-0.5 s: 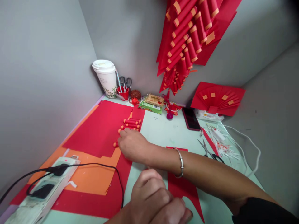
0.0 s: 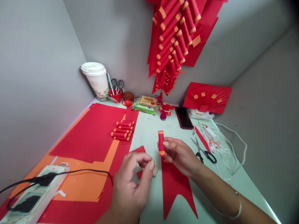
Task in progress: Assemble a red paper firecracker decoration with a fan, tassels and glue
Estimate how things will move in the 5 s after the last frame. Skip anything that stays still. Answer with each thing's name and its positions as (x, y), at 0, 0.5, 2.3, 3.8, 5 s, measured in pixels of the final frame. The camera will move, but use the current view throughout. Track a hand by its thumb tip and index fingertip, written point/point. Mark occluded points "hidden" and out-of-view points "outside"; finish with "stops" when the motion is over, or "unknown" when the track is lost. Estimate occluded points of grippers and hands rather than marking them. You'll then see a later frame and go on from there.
red paper tube with orange ends: (161, 143) (165, 159) (120, 143) (116, 154) (126, 154)
beige hot glue gun: (149, 168) (149, 168) (149, 168) (156, 159) (167, 151)
left hand: (151, 165)/(153, 165) (164, 169)/(160, 166) (121, 149)/(121, 149) (132, 153)/(125, 160) (132, 156)/(126, 163)
right hand: (161, 143)/(162, 148) (165, 161)/(161, 164) (145, 191)/(142, 187) (155, 186)/(158, 174) (165, 173)/(162, 174)

